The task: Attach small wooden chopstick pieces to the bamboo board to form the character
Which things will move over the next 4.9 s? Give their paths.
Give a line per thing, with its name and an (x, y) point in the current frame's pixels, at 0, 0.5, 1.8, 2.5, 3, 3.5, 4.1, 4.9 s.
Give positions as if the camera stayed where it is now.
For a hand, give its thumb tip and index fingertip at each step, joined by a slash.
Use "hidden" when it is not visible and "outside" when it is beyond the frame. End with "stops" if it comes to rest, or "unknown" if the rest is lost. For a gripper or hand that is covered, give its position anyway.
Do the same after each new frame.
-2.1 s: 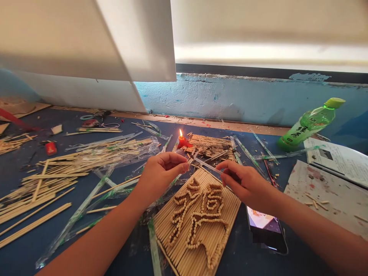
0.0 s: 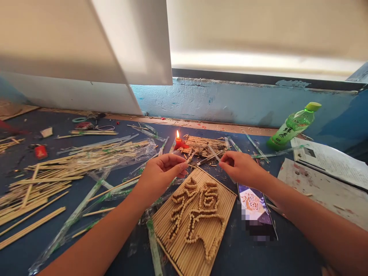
translucent glue stick: (217, 158) (216, 164) hidden (213, 166) stops
short wooden chopstick piece: (190, 158) (189, 159) (189, 170) (213, 206) (200, 224) stops
left hand: (191, 165)/(187, 163) (190, 167)/(187, 166) (191, 172)/(188, 169) (193, 170)/(190, 169) (192, 172)/(191, 172) stops
right hand: (221, 164)/(222, 167) (214, 164)/(220, 170) (192, 170)/(192, 173) (221, 206)/(215, 206) (205, 226)/(203, 229) (203, 226)/(201, 229) (206, 227)/(202, 231) (207, 226)/(200, 227)

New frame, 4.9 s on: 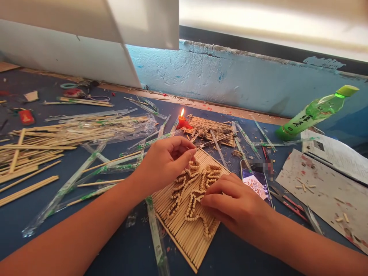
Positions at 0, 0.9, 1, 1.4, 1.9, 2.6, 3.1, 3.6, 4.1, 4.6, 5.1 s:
left hand: (198, 153)/(197, 153) (197, 153)/(197, 154) (198, 153)/(196, 155) (198, 153)/(196, 155) (198, 153)/(196, 155) (198, 154)/(197, 156) (197, 154)/(196, 156) (198, 154)/(197, 156) (198, 154)/(196, 157) (199, 155)/(198, 157) (202, 160)/(199, 164)
right hand: (210, 207)/(202, 207) (206, 208)/(201, 208) (206, 208)/(202, 208) (204, 206)/(200, 206) (203, 207)/(202, 209) (205, 207)/(201, 208) (204, 208)/(200, 208) (203, 207)/(201, 210) (205, 206)/(203, 210) (205, 206)/(204, 209) (304, 191)/(294, 180)

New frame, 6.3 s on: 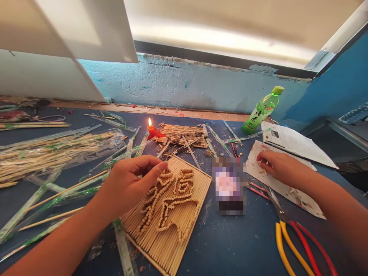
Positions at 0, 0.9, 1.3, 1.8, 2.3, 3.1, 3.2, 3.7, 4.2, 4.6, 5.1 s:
translucent glue stick: (191, 152) (190, 151) (190, 151) (180, 128) (162, 125) (164, 126) (164, 126) (164, 126) (165, 126) (164, 126) (169, 121)
short wooden chopstick piece: hidden (162, 157) (159, 150) (159, 148) stops
left hand: (165, 167)/(164, 174) (164, 159)/(163, 157) (160, 157)/(158, 154) (158, 155)/(156, 154) (156, 154)/(154, 153) (156, 153)/(153, 152) (156, 153)/(153, 152) (154, 152)/(153, 152) (151, 147)/(151, 151) (151, 147)/(150, 153) (153, 152)/(152, 152)
right hand: (261, 163)/(260, 164) (167, 154)/(168, 155) (189, 153)/(194, 152) (188, 132)/(185, 132) (171, 131)/(165, 128) (176, 130)/(168, 127) (175, 130)/(168, 127) (175, 131)/(169, 128) (175, 130)/(169, 128) (174, 131)/(168, 129) (175, 127)/(171, 125)

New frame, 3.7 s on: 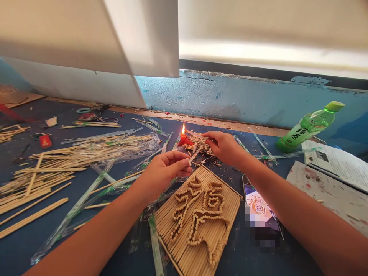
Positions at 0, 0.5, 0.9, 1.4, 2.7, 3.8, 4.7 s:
translucent glue stick: (197, 135) (197, 135) (197, 135) (202, 131) (212, 165) (225, 163) (224, 164)
left hand: (191, 161)/(189, 160) (190, 156)/(188, 159) (190, 156)/(187, 161) (191, 161)/(189, 161) (192, 158)/(192, 161) (195, 163)/(192, 164) (197, 164)/(193, 168)
right hand: (208, 141)/(201, 138) (208, 141)/(201, 138) (207, 141)/(200, 138) (208, 138)/(203, 135) (224, 177)/(213, 169) (224, 168)/(226, 169) (223, 170)/(225, 169)

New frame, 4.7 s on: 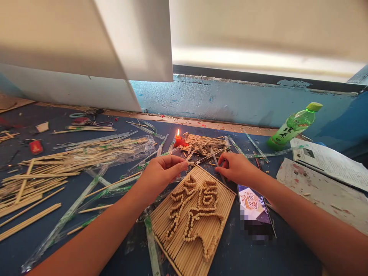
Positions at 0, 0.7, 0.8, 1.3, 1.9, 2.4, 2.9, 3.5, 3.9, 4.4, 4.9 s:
short wooden chopstick piece: (190, 156) (192, 164) (192, 164) (189, 164) (191, 163) (237, 185) (238, 186) (218, 175) (234, 136) (226, 171) (206, 215)
left hand: (191, 163)/(187, 167) (194, 170)/(192, 170) (193, 170)/(191, 171) (190, 169)/(191, 171) (192, 169)/(195, 166) (193, 170)/(192, 168) (194, 171)/(193, 169) (202, 189)/(206, 161) (196, 183)/(189, 201) (159, 145)/(159, 155) (164, 149)/(166, 158)
right hand: (217, 169)/(219, 168) (193, 167)/(187, 163) (193, 166)/(187, 164) (201, 166)/(195, 172) (196, 161)/(193, 169) (239, 184)/(236, 182) (241, 186)/(238, 184) (223, 177)/(220, 172) (238, 138)/(239, 135) (230, 172)/(228, 166) (213, 216)/(209, 221)

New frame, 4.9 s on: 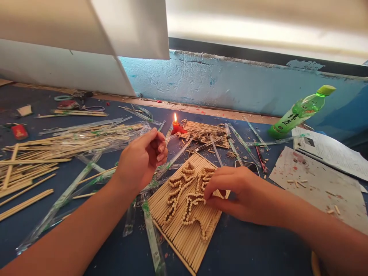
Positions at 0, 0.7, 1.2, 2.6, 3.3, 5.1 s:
short wooden chopstick piece: (205, 201) (197, 204) (197, 204) (197, 205) hidden hidden
left hand: (161, 133)/(162, 143) (163, 134)/(164, 143) (163, 133)/(166, 144) (163, 135)/(167, 145) (165, 135)/(168, 146) (177, 142)/(180, 147)
right hand: (212, 202)/(208, 206) (202, 210)/(201, 213) (203, 208)/(201, 212) (202, 208)/(202, 210) (224, 182)/(224, 181) (338, 212)/(344, 219)

